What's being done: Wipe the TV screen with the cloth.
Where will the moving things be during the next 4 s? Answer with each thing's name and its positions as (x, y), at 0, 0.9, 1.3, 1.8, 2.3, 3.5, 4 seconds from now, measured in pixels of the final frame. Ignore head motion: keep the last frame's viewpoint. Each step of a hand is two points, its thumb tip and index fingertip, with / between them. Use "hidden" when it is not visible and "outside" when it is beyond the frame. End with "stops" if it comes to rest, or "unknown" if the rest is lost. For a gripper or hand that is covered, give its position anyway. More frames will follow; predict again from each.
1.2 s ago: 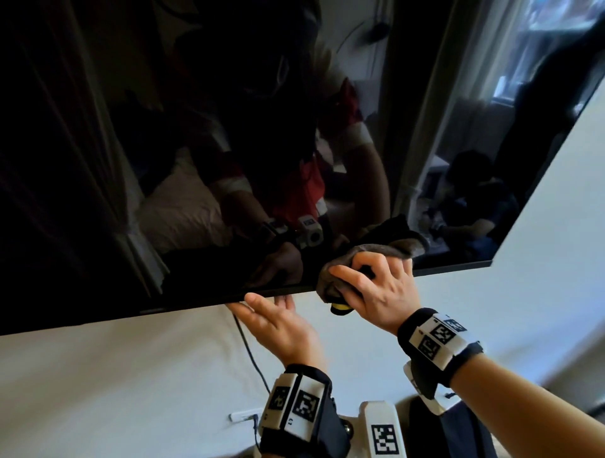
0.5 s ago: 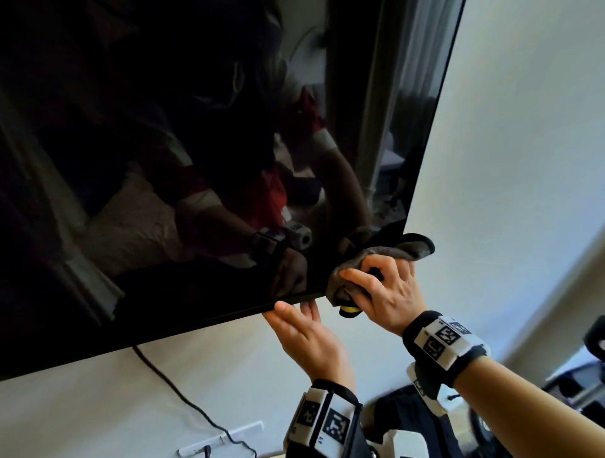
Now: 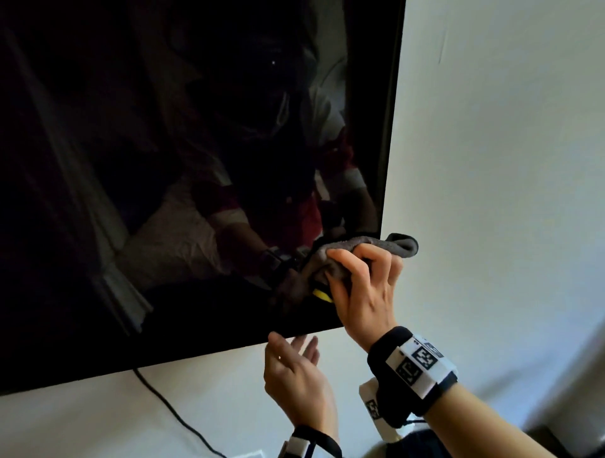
dark gray cloth with yellow patch: (354, 263) (355, 67) outside outside outside outside hidden
left hand: (271, 336)/(292, 327) (271, 131)/(196, 41) (268, 133)/(201, 43) outside (150, 15)/outside outside outside
right hand: (337, 262)/(338, 248) (333, 63)/(346, 31) outside outside outside unknown

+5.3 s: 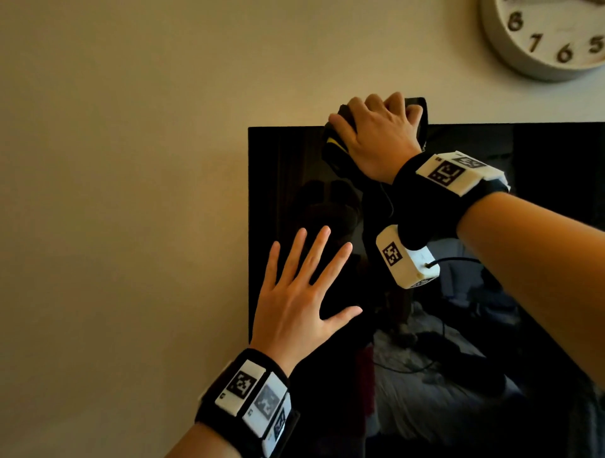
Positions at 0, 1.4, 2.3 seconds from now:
dark gray cloth with yellow patch: (373, 137) (289, 176) (294, 350)
left hand: (358, 305)/(343, 247) (248, 315)/(242, 280) (249, 403)/(250, 366)
right hand: (334, 120)/(349, 115) (259, 192)/(257, 159) (264, 368)/(263, 325)

